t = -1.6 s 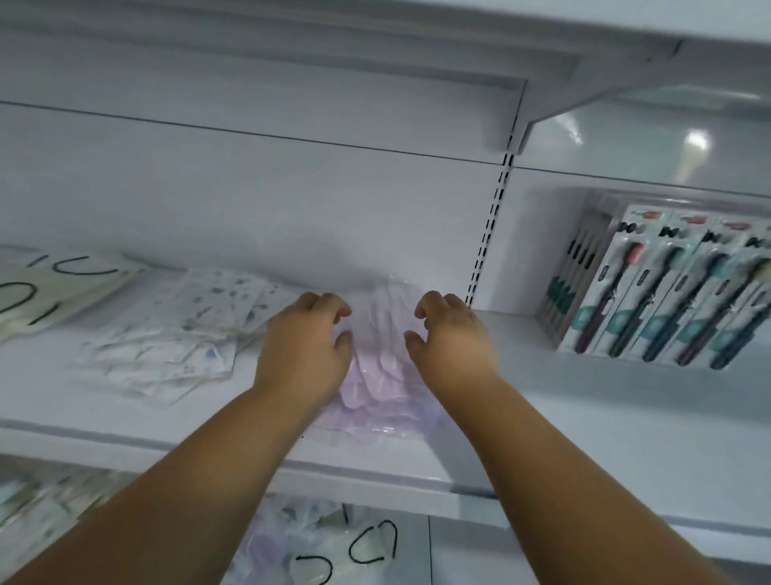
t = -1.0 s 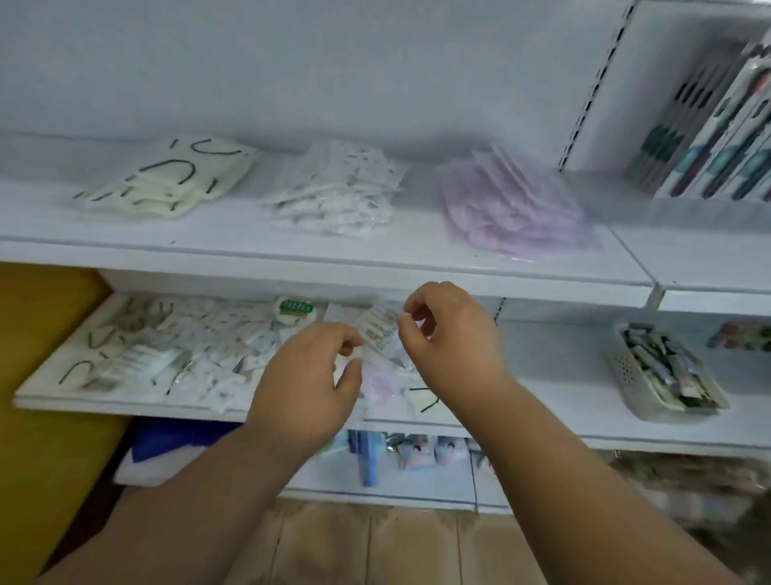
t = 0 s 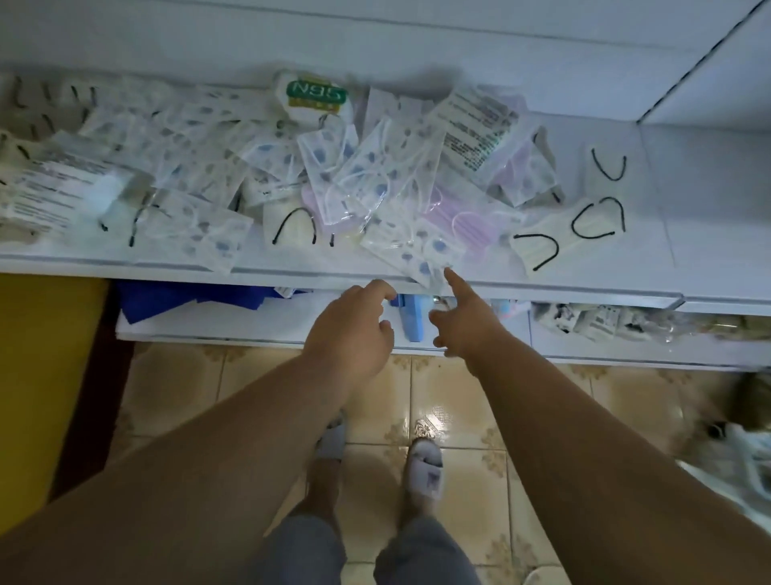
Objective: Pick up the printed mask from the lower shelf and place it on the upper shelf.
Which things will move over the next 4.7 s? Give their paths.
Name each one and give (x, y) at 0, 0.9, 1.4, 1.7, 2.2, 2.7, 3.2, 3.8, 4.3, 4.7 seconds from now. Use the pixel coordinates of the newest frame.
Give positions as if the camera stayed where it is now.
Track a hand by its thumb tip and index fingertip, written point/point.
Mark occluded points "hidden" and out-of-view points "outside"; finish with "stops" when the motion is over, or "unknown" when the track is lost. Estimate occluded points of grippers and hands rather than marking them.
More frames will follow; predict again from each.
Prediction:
bunch of blue-printed masks: (410, 247) (284, 226) (276, 228) (301, 200) (322, 208) (309, 200) (297, 182) (177, 206) (162, 209) (118, 206)
left hand: (381, 319)/(392, 294) (284, 242)/(279, 220) (279, 231)/(280, 222) (309, 214)/(310, 216) (323, 221)/(314, 214) (312, 208)/(303, 202) (286, 174)/(295, 190) (167, 217)/(159, 219) (156, 211)/(155, 208) (136, 204)/(157, 209)
right hand: (429, 320)/(437, 272) (356, 229)/(342, 201) (349, 214)/(349, 187) (339, 232)/(332, 231) (395, 202)/(391, 182) (377, 187)/(360, 165) (323, 215)/(313, 224) (262, 199)/(249, 176) (251, 185)/(259, 175) (152, 244)/(162, 266)

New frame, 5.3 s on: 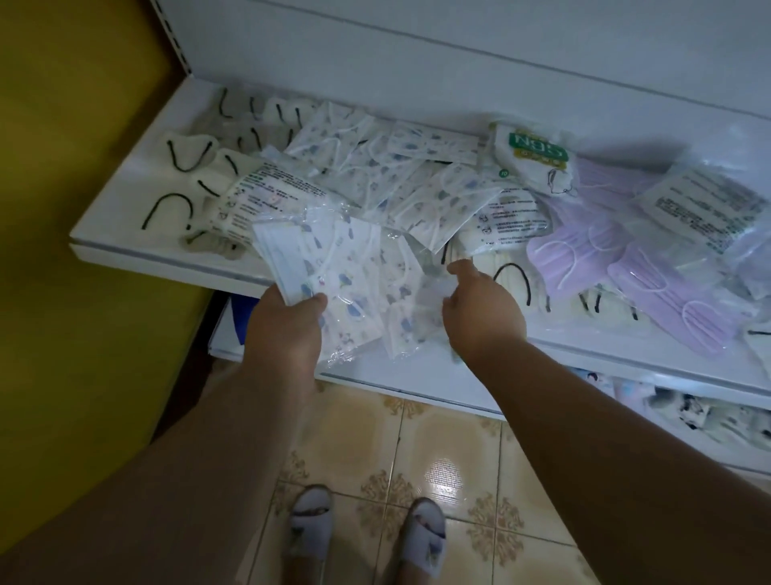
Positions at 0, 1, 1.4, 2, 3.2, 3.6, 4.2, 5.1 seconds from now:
bunch of blue-printed masks: (343, 283) (387, 353) (519, 533) hidden outside outside outside outside
left hand: (320, 290)/(311, 278) (361, 384)/(366, 351) outside unknown
right hand: (449, 293)/(452, 263) (406, 380)/(411, 369) outside unknown

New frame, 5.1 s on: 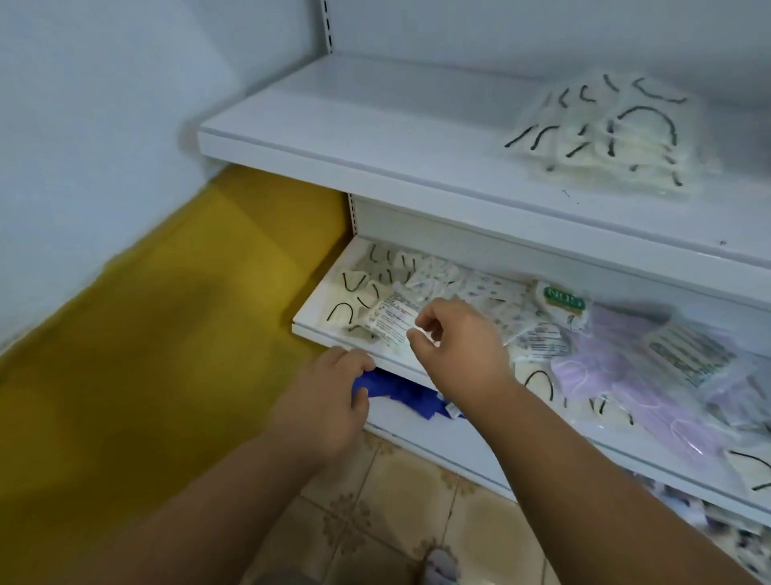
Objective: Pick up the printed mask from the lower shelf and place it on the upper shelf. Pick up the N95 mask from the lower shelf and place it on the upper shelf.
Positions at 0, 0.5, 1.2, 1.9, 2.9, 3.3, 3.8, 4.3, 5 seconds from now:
N95 mask packet: (395, 320) (399, 319) (400, 317) (688, 447) hidden hidden hidden hidden hidden
left hand: (367, 379)/(375, 355) (348, 332)/(363, 319) (382, 332)/(389, 295) (603, 461)/(583, 451) unknown
right hand: (413, 328)/(418, 327) (397, 325)/(415, 328) (397, 302)/(390, 308) outside unknown

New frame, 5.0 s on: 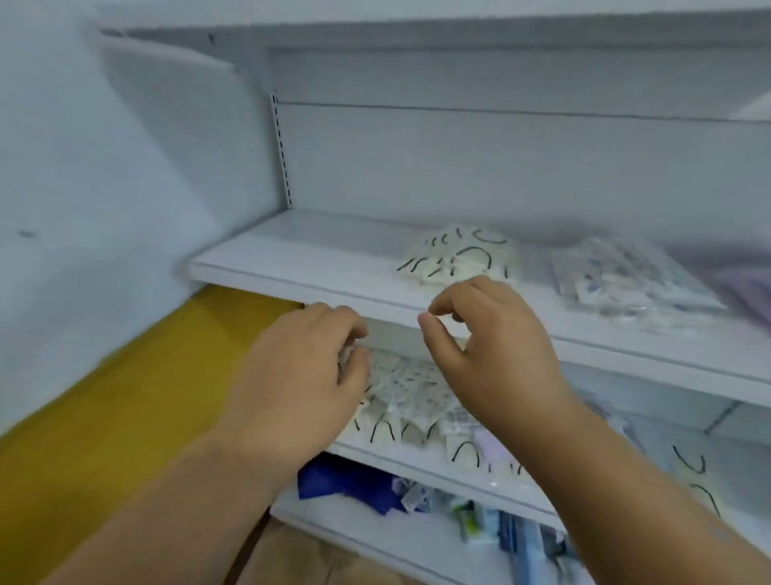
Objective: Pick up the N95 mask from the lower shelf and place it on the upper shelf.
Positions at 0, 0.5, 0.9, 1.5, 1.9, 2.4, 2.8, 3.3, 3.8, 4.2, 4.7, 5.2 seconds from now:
N95 mask packet: (475, 383) (475, 383) (475, 383) (477, 379) (464, 385) (462, 459) outside outside outside outside outside outside
left hand: (367, 340)/(373, 331) (347, 402)/(355, 391) (404, 420)/(408, 412) (450, 417)/(450, 414) (451, 390)/(455, 394) (435, 452)/(441, 438) outside outside outside outside outside (662, 371)/(672, 347)
right hand: (424, 316)/(431, 319) (385, 397)/(390, 395) (438, 420)/(444, 408) (488, 406)/(483, 394) (483, 436)/(473, 411) (481, 452)/(493, 462) outside unknown

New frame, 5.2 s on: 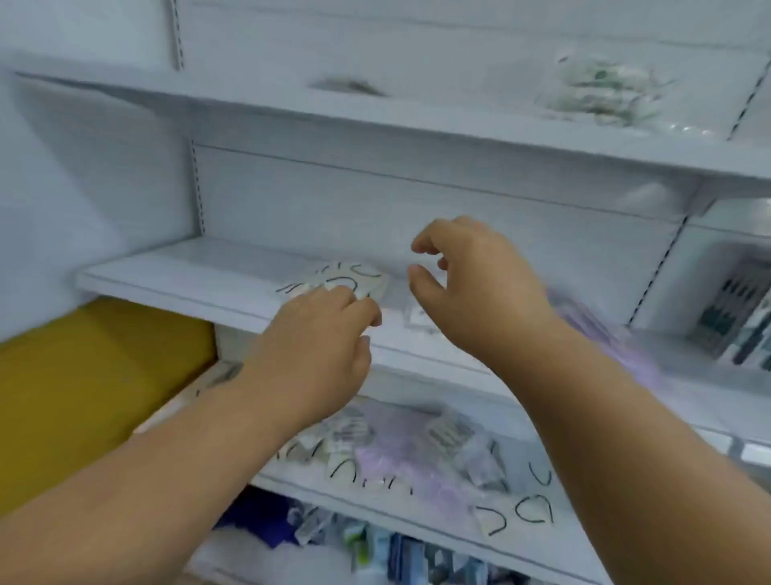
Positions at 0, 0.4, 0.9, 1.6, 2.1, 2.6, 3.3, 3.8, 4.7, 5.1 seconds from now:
N95 mask packet: (452, 434) (452, 434) (452, 434) (449, 438) (422, 466) (396, 523) (631, 429) (754, 53) (703, 119) (699, 113)
left hand: (359, 341)/(369, 326) (337, 467)/(341, 460) (317, 468)/(323, 463) (423, 476)/(427, 466) (426, 468)/(396, 453) (382, 489)/(384, 486) (579, 457)/(575, 438) (694, 76)/(671, 74) (729, 61)/(707, 69) (718, 64)/(711, 62)
right hand: (410, 259)/(410, 240) (388, 410)/(391, 403) (354, 459)/(358, 450) (444, 467)/(448, 463) (456, 457)/(449, 452) (415, 494)/(416, 503) (677, 436)/(706, 446) outside (736, 86)/(738, 93) (762, 39)/(757, 26)

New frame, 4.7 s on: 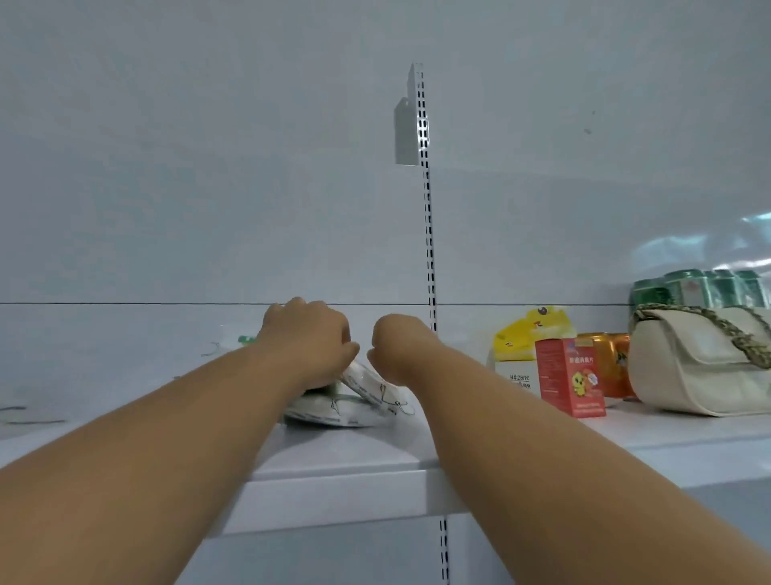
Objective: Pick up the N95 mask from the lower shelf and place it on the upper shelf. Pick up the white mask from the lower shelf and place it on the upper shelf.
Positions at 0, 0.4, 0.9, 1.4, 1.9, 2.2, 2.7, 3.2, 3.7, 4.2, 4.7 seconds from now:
N95 mask packet: (371, 384) (304, 414) (304, 414) hidden hidden hidden hidden hidden hidden hidden hidden
left hand: (354, 336)/(347, 340) (233, 387)/(250, 375) unknown
right hand: (385, 350)/(387, 357) (306, 341)/(311, 323) unknown

